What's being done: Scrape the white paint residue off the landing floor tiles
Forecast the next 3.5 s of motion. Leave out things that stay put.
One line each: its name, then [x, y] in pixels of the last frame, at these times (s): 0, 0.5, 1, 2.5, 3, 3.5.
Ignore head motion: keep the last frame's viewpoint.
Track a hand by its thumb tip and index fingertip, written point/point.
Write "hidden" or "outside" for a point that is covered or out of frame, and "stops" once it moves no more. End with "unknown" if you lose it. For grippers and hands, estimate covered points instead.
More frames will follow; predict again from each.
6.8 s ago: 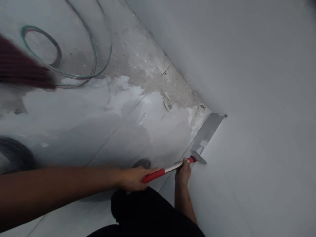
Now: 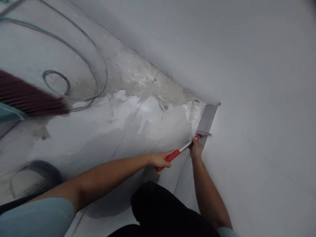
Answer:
long scraper with red handle: [183, 149] [164, 156] [179, 159] [216, 126] [226, 110] [211, 107]
left hand: [166, 168]/[171, 151] [146, 175]/[159, 158] [179, 164]/[181, 157] [219, 115]/[208, 125] [230, 102]/[219, 111] [246, 90]/[231, 101]
right hand: [192, 141]/[191, 142] [176, 146]/[175, 149] [185, 153]/[185, 153] unknown

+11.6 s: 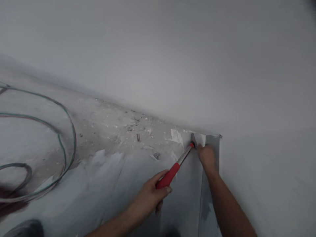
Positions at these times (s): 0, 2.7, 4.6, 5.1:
long scraper with red handle: [179, 163] [191, 160] [171, 221] [162, 218]
left hand: [171, 188]/[168, 172] [210, 183]/[195, 167] outside/[163, 228] outside/[174, 220]

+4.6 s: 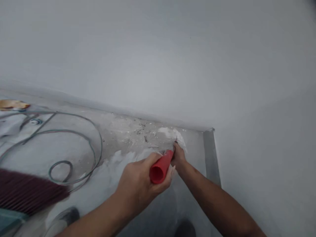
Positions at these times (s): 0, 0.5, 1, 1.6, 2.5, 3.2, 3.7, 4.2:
long scraper with red handle: [167, 159] [163, 163] [186, 172] [201, 178] [201, 170] [196, 160] [200, 164] [197, 172]
left hand: [172, 169]/[164, 165] [174, 183]/[171, 165] [137, 188]/[145, 176] [134, 172]/[138, 169] [136, 167]/[140, 169] [128, 169]/[133, 171] [126, 169]/[130, 170] [129, 168]/[133, 170]

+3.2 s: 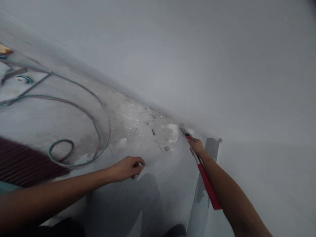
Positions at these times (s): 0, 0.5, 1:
long scraper with red handle: [200, 167] [203, 171] [199, 179]

